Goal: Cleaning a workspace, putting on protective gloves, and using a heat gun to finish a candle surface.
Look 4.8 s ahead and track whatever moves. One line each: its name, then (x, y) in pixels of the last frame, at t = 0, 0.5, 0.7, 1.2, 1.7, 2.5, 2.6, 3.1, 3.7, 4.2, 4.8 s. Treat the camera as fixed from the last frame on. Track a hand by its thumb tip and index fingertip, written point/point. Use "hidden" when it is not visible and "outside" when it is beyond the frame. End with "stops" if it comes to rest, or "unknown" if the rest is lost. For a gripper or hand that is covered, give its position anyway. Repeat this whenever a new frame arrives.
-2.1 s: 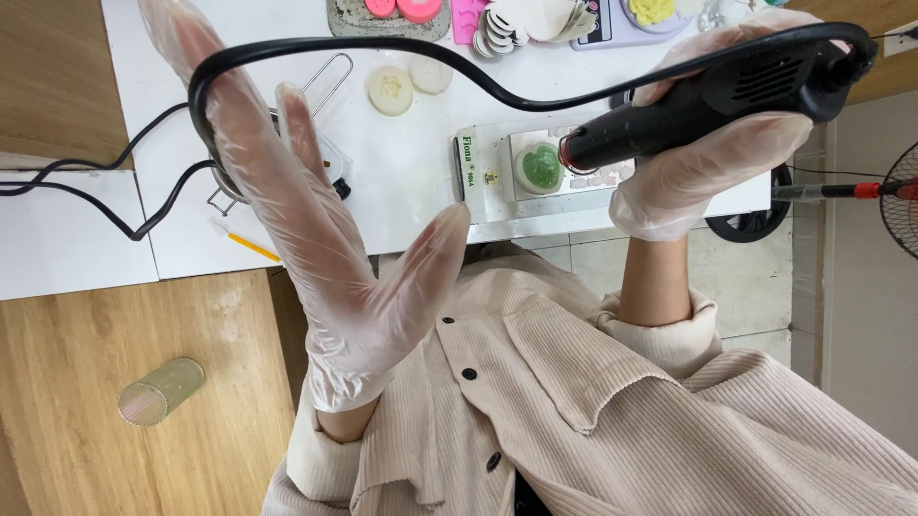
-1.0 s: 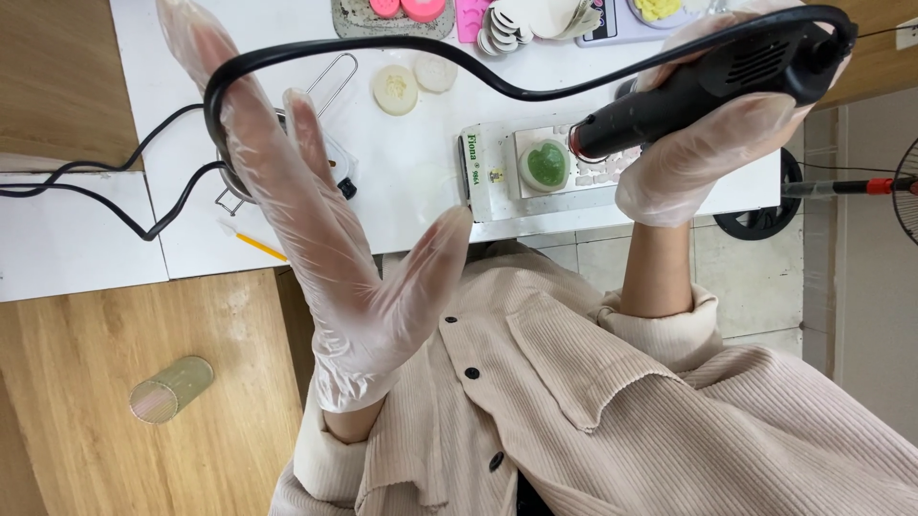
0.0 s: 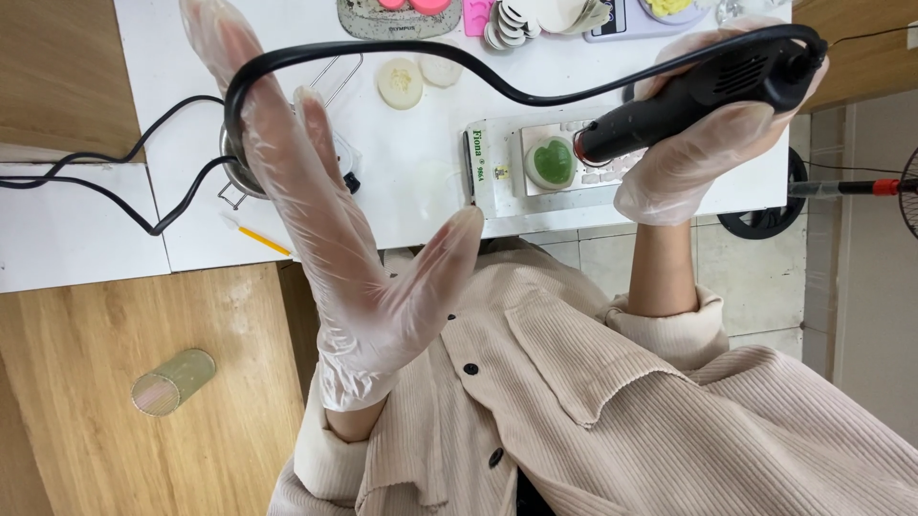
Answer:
black heat gun: (696, 96) (684, 97) (676, 88) (685, 101) (699, 104) (746, 101) (752, 100) (781, 84) (803, 79) (814, 82) (797, 75)
right hand: (749, 123)/(747, 49) (734, 116)/(738, 41) (737, 96)/(745, 28) (749, 116)/(725, 35) (781, 126)/(727, 43) (839, 144)/(788, 21) (840, 151)/(794, 27) (816, 48)/(844, 31) (831, 43)/(914, 22) (813, 66)/outside (824, 3)/outside

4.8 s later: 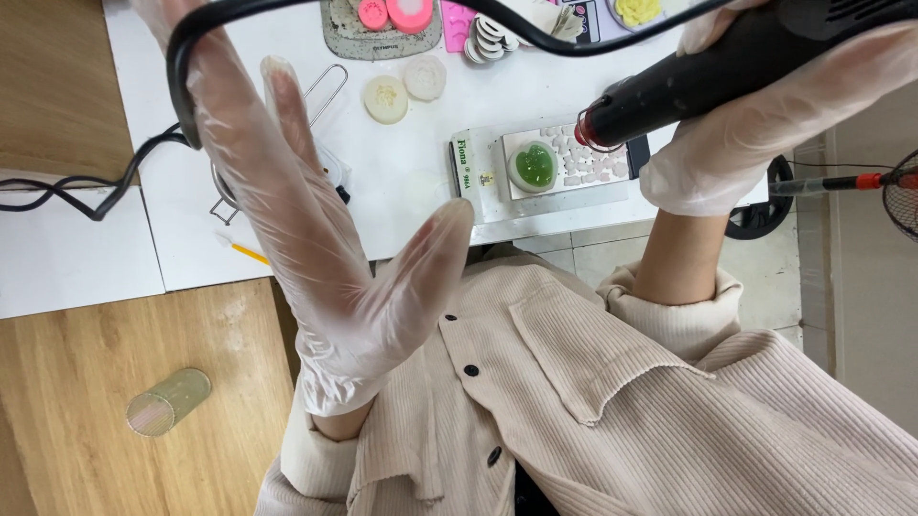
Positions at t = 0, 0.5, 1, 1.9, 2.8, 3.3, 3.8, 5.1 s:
black heat gun: (739, 64) (700, 50) (700, 46) (700, 58) (731, 58) (728, 53) (720, 57) (721, 65)
round silicone mold with green wax heart: (532, 166) (532, 166) (532, 166) (532, 166) (532, 166) (532, 166) (532, 166) (513, 180)
right hand: outside/(907, 2) (673, 24)/outside (683, 24)/outside (712, 43)/(878, 0) (819, 83)/(735, 11) (796, 86)/outside (824, 82)/(701, 27) (682, 32)/(849, 61)

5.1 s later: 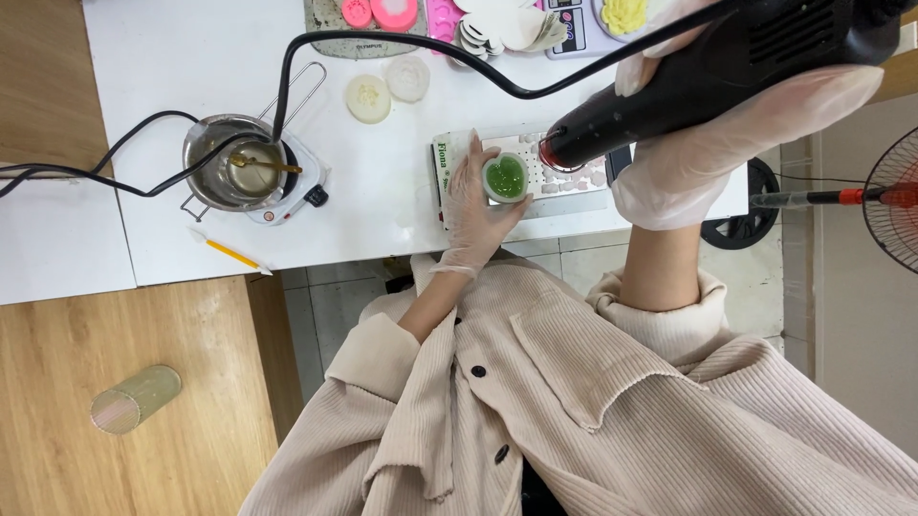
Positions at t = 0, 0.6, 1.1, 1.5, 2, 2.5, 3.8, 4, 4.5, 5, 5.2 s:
black heat gun: (717, 72) (696, 77) (656, 90) (652, 87) (650, 91) (630, 80) (649, 122) (629, 133) (635, 133) (659, 92) (676, 68)
left hand: (531, 200)/(469, 131) (517, 211)/(444, 146) (453, 181)/(381, 132) (189, 126)/(243, 42) (181, 167)/(196, 145) (186, 161)/(207, 143) (272, 174)/(287, 169) (267, 177)/(281, 173) (267, 179)/(281, 176) (235, 161)/(253, 156) (188, 156)/(212, 151)
right hand: (680, 34)/(849, 75) (776, 126)/(679, 34) (740, 125)/(659, 40) (744, 133)/(646, 36) (745, 112)/(662, 41) (706, 105)/(627, 45) (735, 147)/(664, 50) (703, 181)/(652, 66) (709, 199)/(658, 62) (762, 132)/(670, 36) (787, 100)/(676, 0)

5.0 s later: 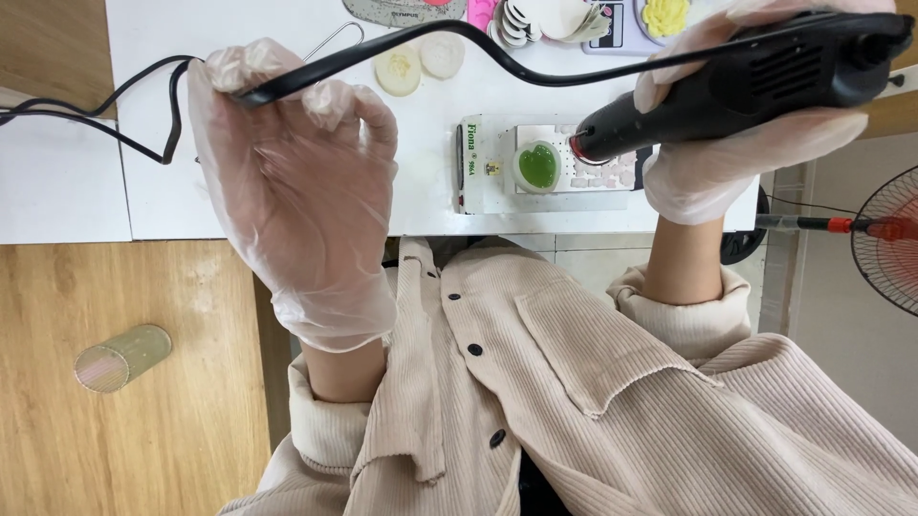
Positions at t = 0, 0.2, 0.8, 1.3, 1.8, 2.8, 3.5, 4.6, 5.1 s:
black heat gun: (732, 89) (743, 69) (737, 66) (720, 76) (713, 70) (676, 70) (697, 55) (714, 90) (719, 87)
left hand: (270, 124)/(291, 121) (241, 107)/(269, 104) (241, 106)/(270, 103) (261, 97)/(289, 91) (293, 150)/(307, 146) (289, 154)/(299, 146) (297, 152)/(305, 143) (309, 145)/(311, 133) (311, 147)/(311, 134)
right hand: (842, 135)/(747, 34) (856, 109)/(752, 1) (842, 107)/(716, 17) (827, 103)/(700, 43) (831, 96)/(696, 40) (797, 71)/(665, 37) (746, 45)/(655, 45) (813, 124)/(697, 56) (821, 129)/(703, 48)

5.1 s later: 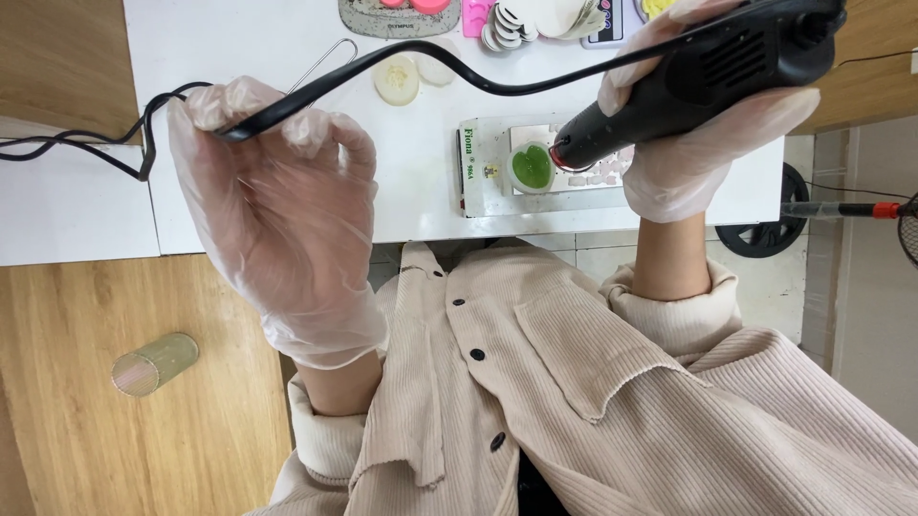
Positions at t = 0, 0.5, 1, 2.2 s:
left hand: (308, 155)/(307, 142) (310, 157)/(307, 143) (312, 157)/(307, 141) (328, 138)/(303, 100)

